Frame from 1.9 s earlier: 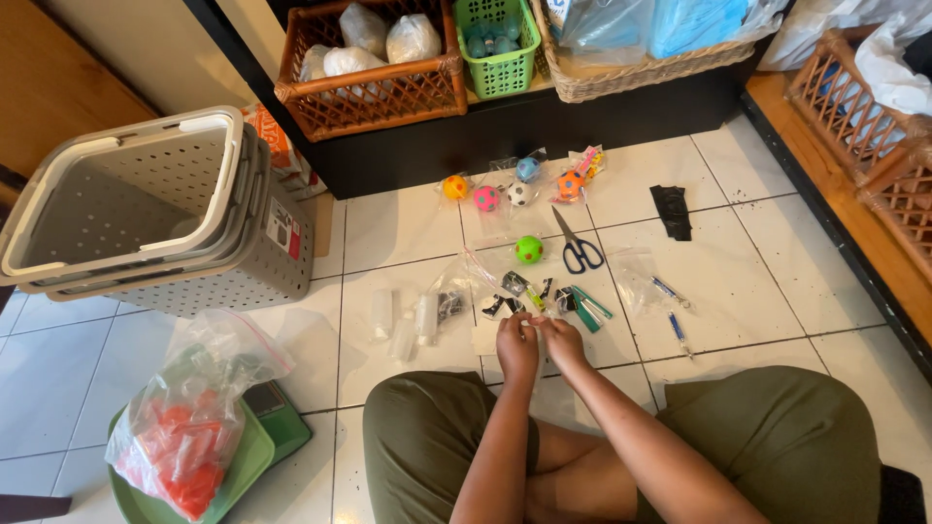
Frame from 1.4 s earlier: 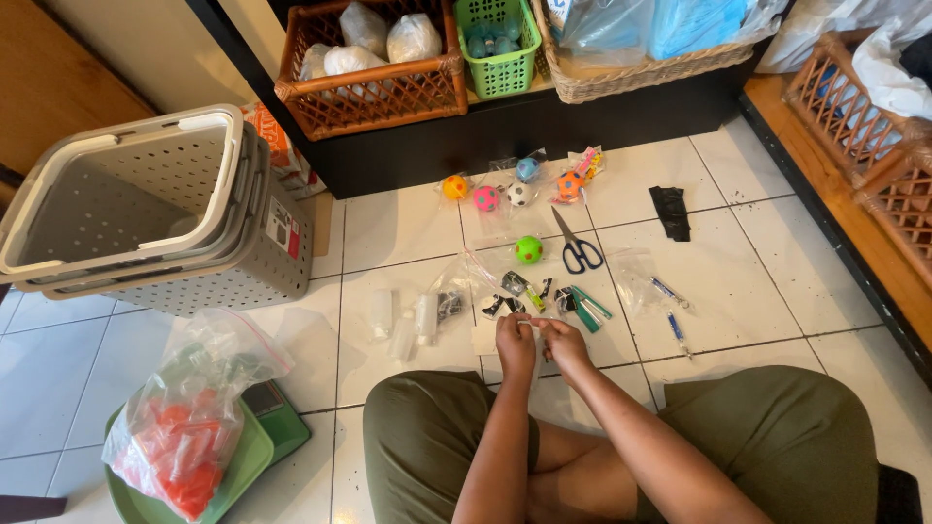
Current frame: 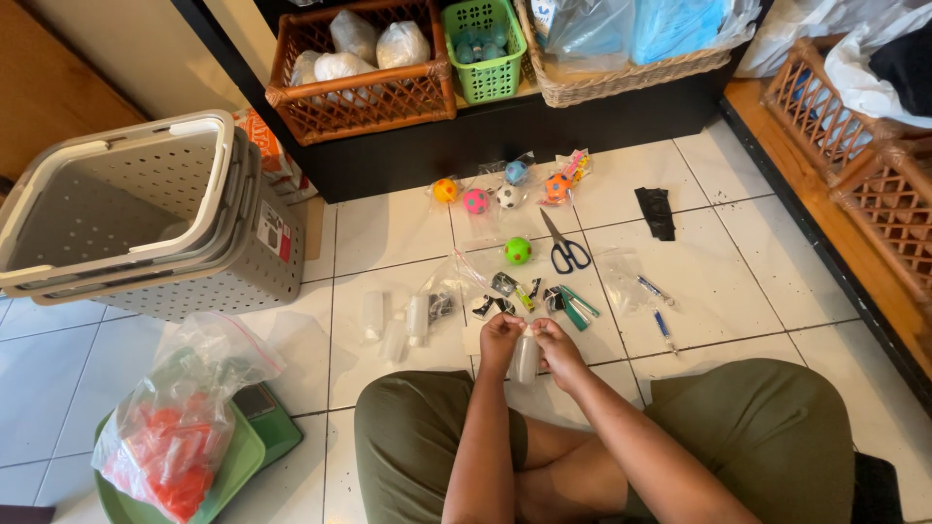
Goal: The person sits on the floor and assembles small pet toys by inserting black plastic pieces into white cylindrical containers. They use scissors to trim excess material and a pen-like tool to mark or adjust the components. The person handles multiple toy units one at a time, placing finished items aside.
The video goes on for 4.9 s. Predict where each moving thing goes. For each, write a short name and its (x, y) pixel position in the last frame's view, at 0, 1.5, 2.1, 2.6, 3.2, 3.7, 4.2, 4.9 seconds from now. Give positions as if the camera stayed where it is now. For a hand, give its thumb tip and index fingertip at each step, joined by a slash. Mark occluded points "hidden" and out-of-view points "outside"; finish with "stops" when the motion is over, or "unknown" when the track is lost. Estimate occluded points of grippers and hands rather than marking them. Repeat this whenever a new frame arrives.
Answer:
translucent white bottle in clear wrapper: (526, 357) (525, 330) (536, 352) (535, 353) (528, 350) (527, 351) (530, 351) (536, 349)
left hand: (523, 322)/(522, 322) (510, 315)/(511, 314) (517, 317)/(515, 316) (508, 312)/(508, 315) (520, 320)/(516, 317) (513, 323)/(515, 316) (522, 318)/(526, 314) (522, 318)/(527, 319)
right hand: (537, 330)/(533, 332) (519, 332)/(520, 314) (530, 322)/(519, 328) (520, 330)/(511, 322) (529, 318)/(517, 321) (534, 317)/(521, 319) (535, 313)/(523, 314) (544, 314)/(533, 311)

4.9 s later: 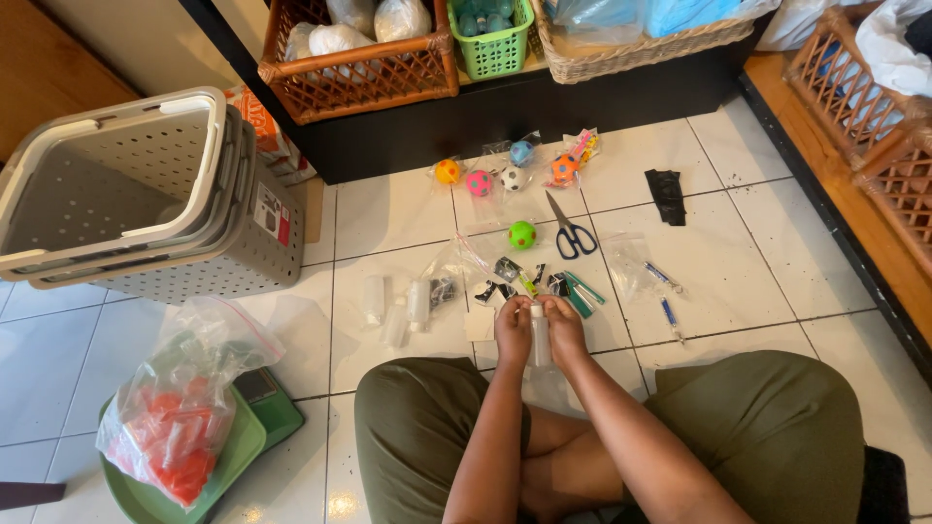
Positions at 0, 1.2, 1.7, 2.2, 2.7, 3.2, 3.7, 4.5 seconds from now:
translucent white bottle in clear wrapper: (540, 336) (539, 337) (518, 338) (479, 307) (433, 301) (417, 295) stops
left hand: (527, 305)/(531, 306) (529, 308)/(524, 302) (503, 307)/(492, 299) (449, 297)/(449, 291) (415, 320)/(408, 323) (417, 317)/(407, 324) (439, 303)/(425, 306) (528, 305)/(530, 295)
right hand: (549, 301)/(537, 298) (542, 304)/(542, 310) (551, 299)/(546, 297) (542, 315)/(531, 312) (535, 323)/(536, 322) (537, 313)/(531, 312) (535, 321)/(528, 312) (577, 281)/(576, 269)

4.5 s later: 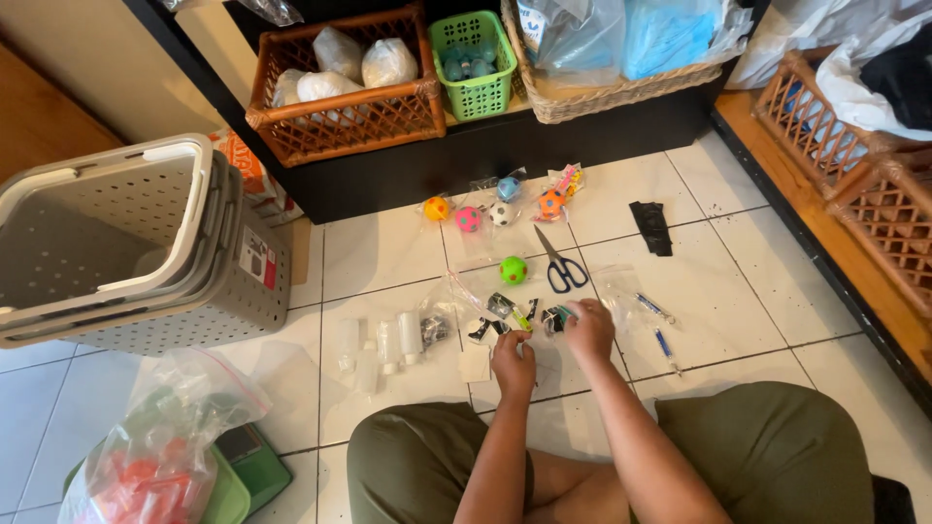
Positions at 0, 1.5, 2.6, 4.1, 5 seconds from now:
blue and clear pen-like tool: (654, 307) (549, 312) (513, 335) hidden hidden
dark-handled scissors: (558, 262) (558, 262) (558, 262) (516, 304) (523, 367)
left hand: (525, 346)/(527, 336) (539, 333)/(534, 323) (511, 333)/(498, 326) (478, 320)/(481, 324) (489, 340)/(483, 337)
right hand: (572, 318)/(570, 306) (556, 315)/(559, 288) (518, 347)/(514, 336) (520, 322)/(521, 309) (524, 393)/(538, 379)

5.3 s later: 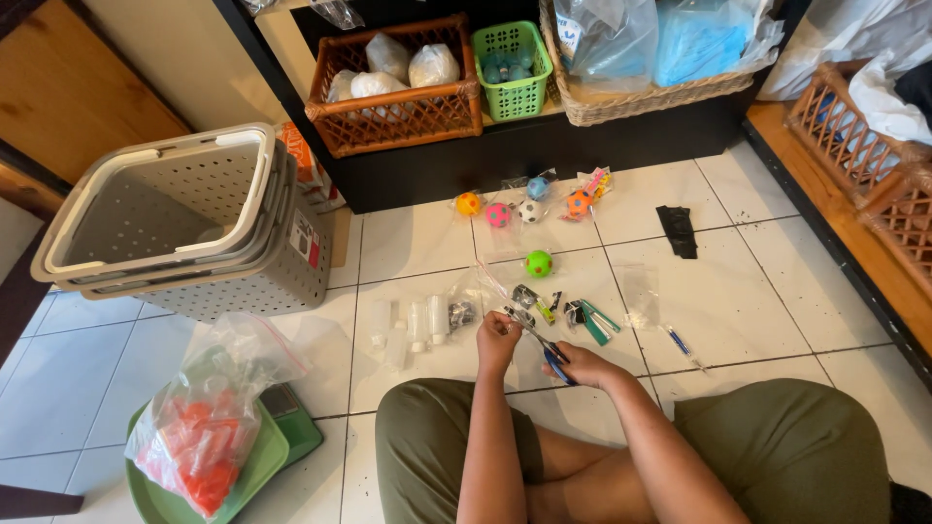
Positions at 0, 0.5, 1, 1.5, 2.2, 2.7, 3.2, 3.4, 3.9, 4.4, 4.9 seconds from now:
blue and clear pen-like tool: hidden hidden hidden hidden (541, 333) (547, 333) (626, 317) (630, 318) (640, 318) (639, 315) (576, 353)
dark-handled scissors: (543, 346) (543, 343) (558, 314) (582, 295) stops
small clear plastic bag: (641, 294) (641, 294) (641, 294) (641, 294) (641, 294) (641, 294) (641, 294) (641, 294) (641, 294) (634, 292) (546, 344)
left hand: (519, 325)/(509, 323) (516, 326)/(499, 323) (519, 324)/(503, 323) (527, 345)/(512, 321) (528, 330)/(529, 328) (520, 320)/(521, 321) (511, 333)/(511, 332) (524, 339)/(518, 327) (534, 334)/(526, 319) (534, 337)/(525, 316) (535, 314)/(531, 305)
right hand: (542, 369)/(557, 364) (542, 363)/(559, 363) (558, 338)/(570, 339) (581, 313)/(587, 304) (558, 329)/(556, 326) (561, 331)/(552, 325) (620, 302)/(617, 299) (640, 297)/(643, 309) (641, 299)/(646, 308) (634, 289)/(644, 299) (551, 331)/(564, 331)

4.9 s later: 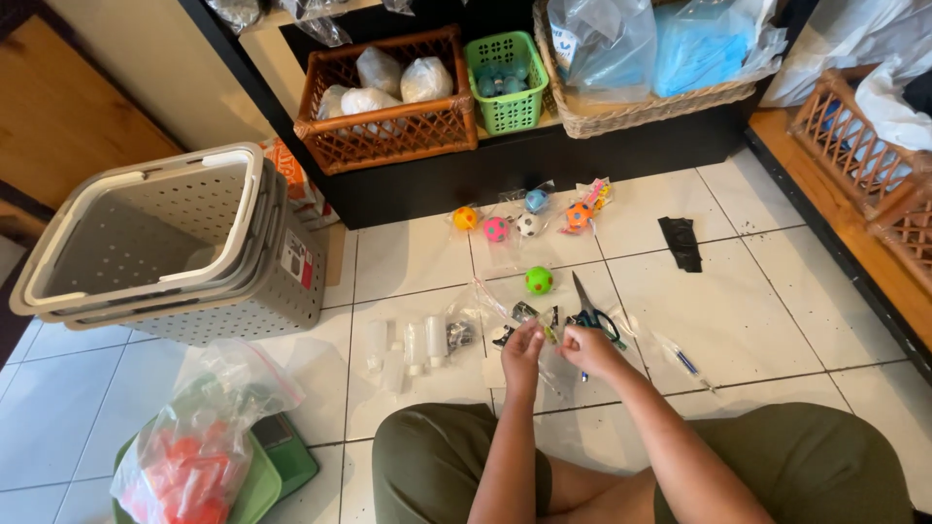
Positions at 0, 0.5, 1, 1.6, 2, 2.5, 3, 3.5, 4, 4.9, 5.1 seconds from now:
blue and clear pen-like tool: (584, 373) (581, 366) (587, 364) (590, 368) (590, 369) (591, 376) (594, 373) (593, 372) (588, 350) (570, 349) (570, 358)
small clear plastic bag: (553, 364) (563, 368) (565, 367) (565, 370) (565, 372) (567, 370) (570, 371) (571, 371) (573, 380) stops
left hand: (541, 334)/(536, 323) (553, 342)/(552, 343) (555, 345)/(554, 345) (554, 344)/(553, 344) (559, 347)/(550, 355) (553, 349)/(556, 346) (553, 350)/(543, 337) (548, 360)/(558, 346) (566, 361)/(559, 359) stops
right hand: (558, 350)/(571, 350) (558, 335)/(557, 337) (564, 335)/(563, 339) (565, 339)/(568, 343) (561, 339)/(563, 340) (562, 346)/(565, 346) (575, 340)/(572, 351) (573, 341)/(570, 352) (586, 321)/(585, 326) (575, 343)/(567, 340) (571, 348)/(569, 341)

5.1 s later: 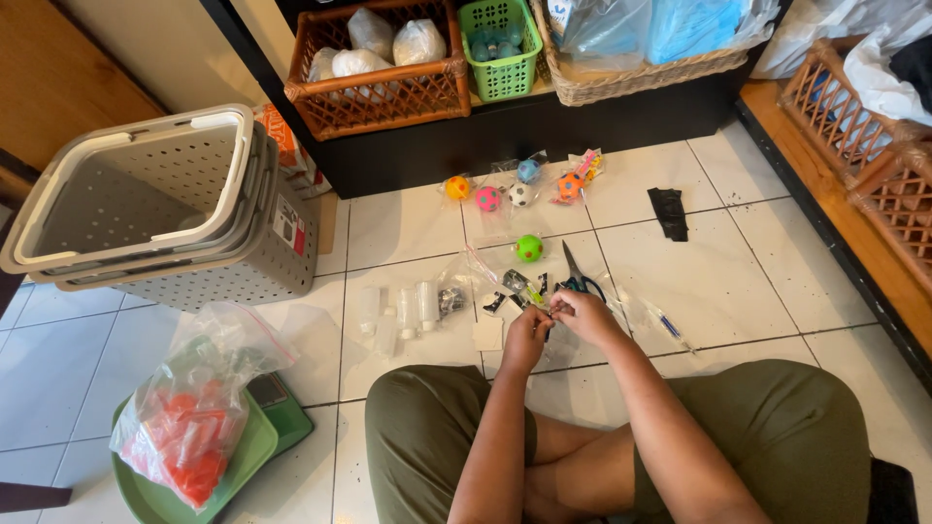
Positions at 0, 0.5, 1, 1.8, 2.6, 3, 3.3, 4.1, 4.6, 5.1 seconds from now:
blue and clear pen-like tool: (553, 323) (551, 341) (546, 332) (626, 260) stops
blue and clear pen-like tool: (674, 330) (674, 330) (674, 330) hidden hidden (672, 335) (660, 334) (529, 309) (549, 317) (538, 312)
small clear plastic bag: (558, 342) (555, 336) (552, 333) (640, 250) (636, 258) stops
left hand: (549, 321)/(546, 321) (542, 314)/(539, 314) (533, 309)/(532, 311) (539, 316)/(530, 301) (544, 324)/(541, 314) (546, 343)/(545, 332) (551, 346)/(551, 335) (522, 305)/(525, 302) (549, 320)/(547, 310) (539, 309)/(539, 308)
right hand: (555, 314)/(553, 306) (559, 302)/(556, 295) (551, 313)/(549, 301) (655, 256)/(664, 252) (650, 339)/(681, 329) (641, 347)/(646, 342) (620, 329)/(632, 329) (532, 323)/(536, 317) (560, 296)/(557, 295) (546, 306)/(545, 307)

